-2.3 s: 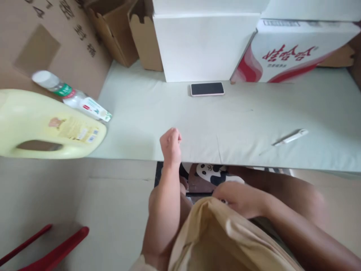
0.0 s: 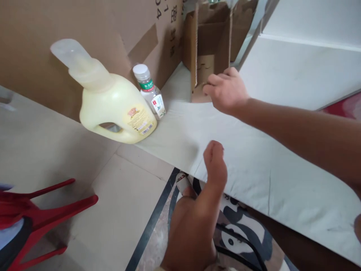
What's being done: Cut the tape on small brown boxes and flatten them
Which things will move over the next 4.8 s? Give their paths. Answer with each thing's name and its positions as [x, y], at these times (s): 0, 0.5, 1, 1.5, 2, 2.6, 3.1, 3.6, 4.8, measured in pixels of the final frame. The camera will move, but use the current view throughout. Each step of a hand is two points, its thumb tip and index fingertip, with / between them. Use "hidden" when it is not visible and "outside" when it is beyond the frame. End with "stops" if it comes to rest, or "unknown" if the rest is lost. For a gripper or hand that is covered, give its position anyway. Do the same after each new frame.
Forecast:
small brown cardboard box: [211, 51] [355, 201] outside outside outside outside outside outside outside
left hand: [220, 146]/[220, 155] [258, 160]/[259, 146] [291, 165]/[275, 144] outside/[335, 160] [357, 179]/[318, 160] [325, 164]/[318, 156] [314, 159]/[299, 150] [293, 169]/[287, 170] outside
right hand: [210, 92]/[206, 97] outside outside outside outside outside outside outside outside

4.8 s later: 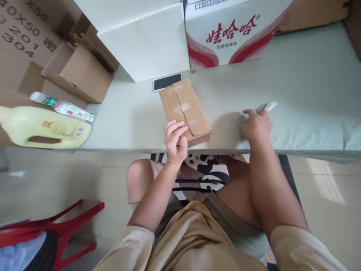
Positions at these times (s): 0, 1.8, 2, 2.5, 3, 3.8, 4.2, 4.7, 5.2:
small brown cardboard box: [185, 111] [202, 109] [221, 113] [225, 116] [224, 116] [225, 114] [231, 115] stops
white utility knife: [264, 111] [265, 82] [288, 59] [247, 103] [237, 106] [238, 108] [280, 122] [294, 123] [281, 116]
left hand: [184, 137]/[189, 128] [205, 135]/[209, 127] [222, 142]/[227, 134] [231, 147]/[236, 139] [231, 149]/[236, 139] [231, 148]/[236, 139] [231, 147]/[235, 138] [231, 147]/[235, 138] [229, 144]/[231, 143]
right hand: [247, 123]/[243, 112] [258, 102]/[268, 84] [262, 101]/[275, 80] [241, 107]/[240, 101] [233, 114]/[226, 105] [231, 109]/[228, 112] [285, 104]/[251, 122] [296, 105]/[266, 125] [260, 102]/[254, 120]

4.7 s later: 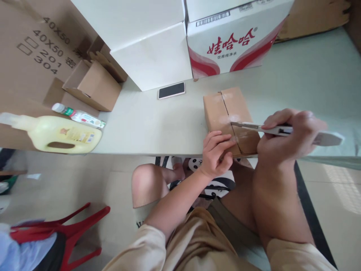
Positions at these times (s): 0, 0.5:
white utility knife: [288, 132] [275, 125]
right hand: [291, 114]/[264, 132] [257, 110]/[252, 127]

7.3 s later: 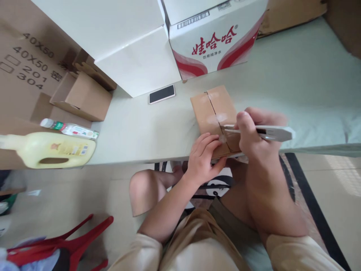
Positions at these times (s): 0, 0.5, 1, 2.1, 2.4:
small brown cardboard box: [217, 122] [220, 123] [208, 121] [186, 119] [187, 118]
white utility knife: [262, 132] [284, 127] [309, 122] [237, 109] [237, 109]
left hand: [225, 156]/[222, 143] [226, 156]/[224, 141] [209, 153]/[203, 141] [160, 145]/[157, 141] [159, 143]/[157, 141]

